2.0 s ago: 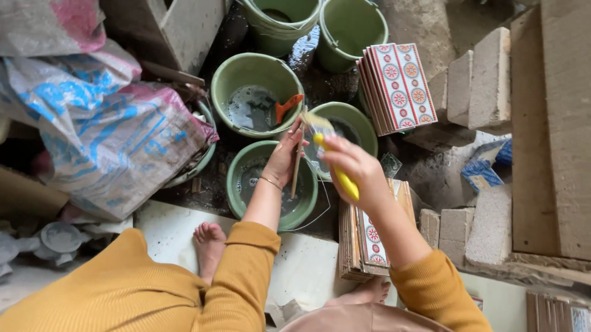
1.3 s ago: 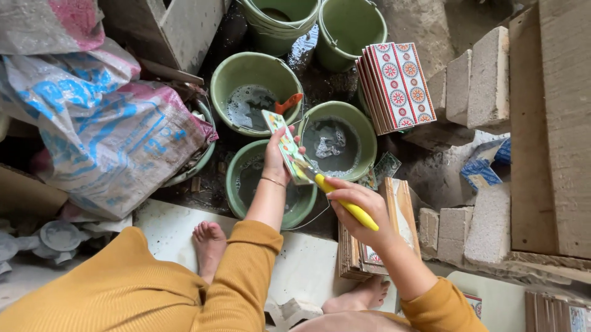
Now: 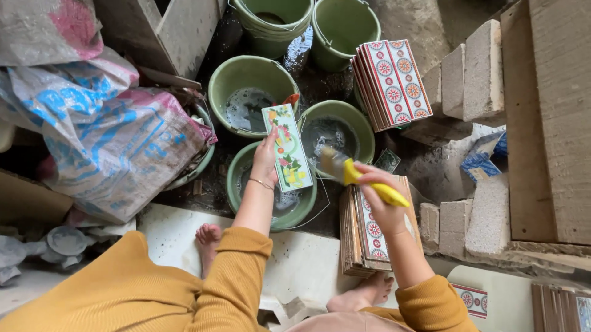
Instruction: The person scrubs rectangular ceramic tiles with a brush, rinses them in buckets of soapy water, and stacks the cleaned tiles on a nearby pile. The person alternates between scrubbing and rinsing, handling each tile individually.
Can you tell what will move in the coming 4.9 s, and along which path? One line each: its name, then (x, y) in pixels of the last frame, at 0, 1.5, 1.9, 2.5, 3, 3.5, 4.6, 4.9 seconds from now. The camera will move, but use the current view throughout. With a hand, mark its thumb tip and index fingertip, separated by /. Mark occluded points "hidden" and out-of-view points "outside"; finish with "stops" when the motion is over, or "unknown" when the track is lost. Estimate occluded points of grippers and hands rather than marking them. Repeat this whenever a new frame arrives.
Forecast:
yellow-handled brush: (358, 178) (305, 185) (282, 172) (289, 172) (304, 171) (290, 213) (266, 151) (266, 151)
fruit-patterned ceramic tile: (287, 148) (271, 175) (277, 177) (284, 169) (291, 153) (285, 130) (319, 121) (332, 127)
gray cloth: (325, 143) (325, 143) (325, 143) (325, 143) (325, 143) (325, 143) (361, 133) (336, 109)
left hand: (275, 130)/(281, 130) (268, 186)/(263, 182) (267, 185)/(269, 180) (283, 168)/(283, 161) (288, 151)/(287, 145) (277, 132)/(275, 124) (318, 129)/(305, 120) (327, 152)/(321, 134)
right hand: (359, 181)/(358, 180) (309, 187)/(306, 182) (291, 181)/(287, 173) (298, 185)/(290, 180) (311, 182)/(302, 176) (303, 224)/(283, 206) (368, 141)/(372, 135) (329, 134)/(326, 116)

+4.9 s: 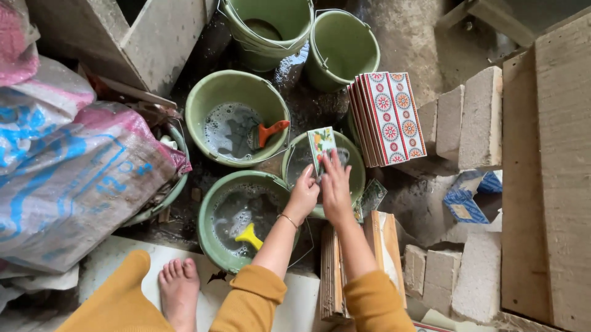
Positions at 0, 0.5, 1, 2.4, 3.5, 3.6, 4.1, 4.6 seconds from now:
fruit-patterned ceramic tile: (325, 159) (339, 183) (338, 177) (341, 178) (311, 158) (309, 156) (325, 160) (338, 159)
gray cloth: (338, 159) (333, 141) (362, 130) (395, 133) hidden hidden (327, 169) (334, 160)
left hand: (317, 185)/(312, 164) (323, 184)/(332, 169) (329, 168)/(346, 168) (357, 178)/(344, 168) (305, 156)/(307, 147) (296, 151)/(307, 148) (311, 150)/(334, 157) (325, 149)/(344, 150)
right hand: (324, 176)/(322, 154) (321, 161)/(315, 141) (342, 137)/(353, 120) (399, 117)/(398, 127) (308, 197)/(309, 187) (312, 186)/(314, 178) (317, 184)/(313, 166) (330, 170)/(329, 149)

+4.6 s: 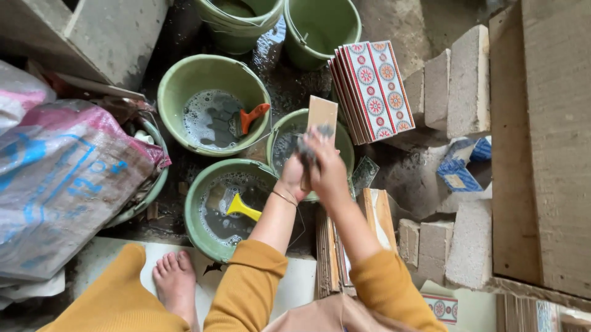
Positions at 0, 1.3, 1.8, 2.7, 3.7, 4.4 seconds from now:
fruit-patterned ceramic tile: (319, 143) (299, 153) (323, 159) (290, 161) (303, 162) (324, 166)
gray cloth: (314, 145) (345, 190) (345, 145) (325, 170) (358, 149) (319, 144)
left hand: (306, 133)/(325, 133) (294, 144)/(291, 137) (320, 147)/(306, 128) (284, 138)/(293, 142) (292, 146)/(304, 145) (301, 140)/(328, 143)
right hand: (312, 155)/(309, 133) (354, 189)/(348, 179) (358, 129)/(350, 113) (323, 170)/(331, 163) (340, 153)/(351, 145) (300, 184)/(305, 148)

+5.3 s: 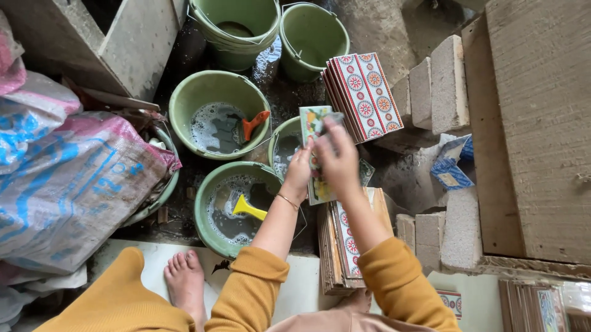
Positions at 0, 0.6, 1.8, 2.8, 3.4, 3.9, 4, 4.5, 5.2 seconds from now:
fruit-patterned ceramic tile: (319, 155) (299, 145) (376, 105) (369, 97) stops
fruit-patterned ceramic tile: (346, 188) (346, 188) (346, 188) (346, 188) (346, 188) (352, 180) (353, 178) (358, 170) (346, 160)
gray cloth: (331, 124) (335, 184) (398, 138) (403, 127) (398, 135) (388, 152) (386, 155) (378, 168) (391, 169)
left hand: (310, 140)/(321, 140) (286, 133)/(297, 122) (365, 157)/(360, 136) (367, 164)/(371, 139) (352, 172)/(353, 152) (329, 179)/(329, 162) (325, 178)/(325, 162) (327, 183)/(326, 166) (318, 118)/(305, 143)
right hand: (316, 138)/(322, 121) (320, 180)/(334, 159) (392, 128)/(396, 129) (388, 130)/(392, 126) (380, 138)/(385, 129) (343, 186)/(344, 176) (345, 184)/(344, 174) (366, 173)/(370, 170) (367, 179)/(365, 159)

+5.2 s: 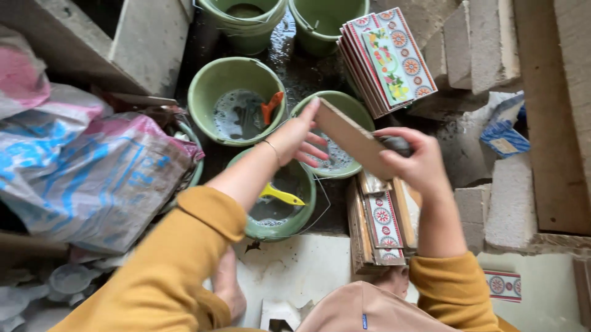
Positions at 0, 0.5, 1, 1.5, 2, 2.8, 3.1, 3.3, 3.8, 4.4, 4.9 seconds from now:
fruit-patterned ceramic tile: (356, 138) (251, 188) (225, 163) (212, 87) (218, 98) (218, 108) (219, 108) (221, 114) (220, 115) (217, 107) (233, 112)
gray cloth: (395, 145) (235, 201) (239, 151) (267, 126) (219, 90) stops
orange-handled brush: (269, 109) (269, 109) (269, 109) (269, 109) (269, 109) (238, 105) (239, 108) (242, 120) (242, 126) (229, 95) (245, 83)
left hand: (317, 96)/(315, 124) (229, 164)/(232, 163) (214, 142)/(229, 134) (201, 76)/(211, 65) (214, 95)/(225, 85) (215, 107)/(225, 98) (215, 110)/(226, 98) (213, 109)/(223, 101) (210, 110)/(220, 100) (211, 101)/(218, 97) (235, 120)/(238, 111)
right hand: (382, 156)/(378, 134) (268, 220)/(274, 194) (310, 140)/(296, 146) (315, 140)/(318, 135) (293, 132)/(298, 130) (244, 98)/(246, 96) (243, 109)/(245, 104) (237, 126)/(238, 118) (237, 131)/(237, 124) (236, 100)/(245, 99) (248, 88)/(254, 88)

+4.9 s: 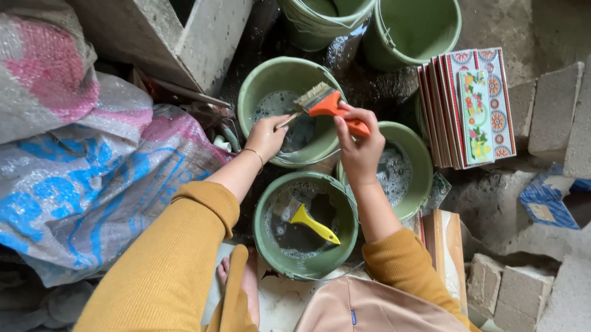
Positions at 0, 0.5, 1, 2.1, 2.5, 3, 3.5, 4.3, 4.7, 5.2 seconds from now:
fruit-patterned ceramic tile: (288, 121) (277, 121) (278, 115) (285, 132) (285, 124) (277, 116) (276, 122) (283, 122) (289, 121) (288, 122)
orange-handled brush: (331, 107) (307, 122) (305, 128) (303, 145) (316, 125) (309, 120) (305, 125) (312, 122) (319, 122) (320, 122)
left hand: (285, 128)/(290, 118) (275, 125)/(280, 115) (273, 111)/(275, 115) (274, 121)/(284, 125) (282, 116)/(288, 119) (269, 111)/(273, 99) (268, 109)/(271, 114) (266, 114)/(272, 105) stops
right hand: (337, 117)/(344, 118) (309, 138)/(319, 138) (313, 129)/(318, 127) (296, 148)/(304, 139) (318, 132)/(322, 129) (330, 126)/(330, 120) (321, 129)/(322, 121) (333, 121)/(334, 116) stops

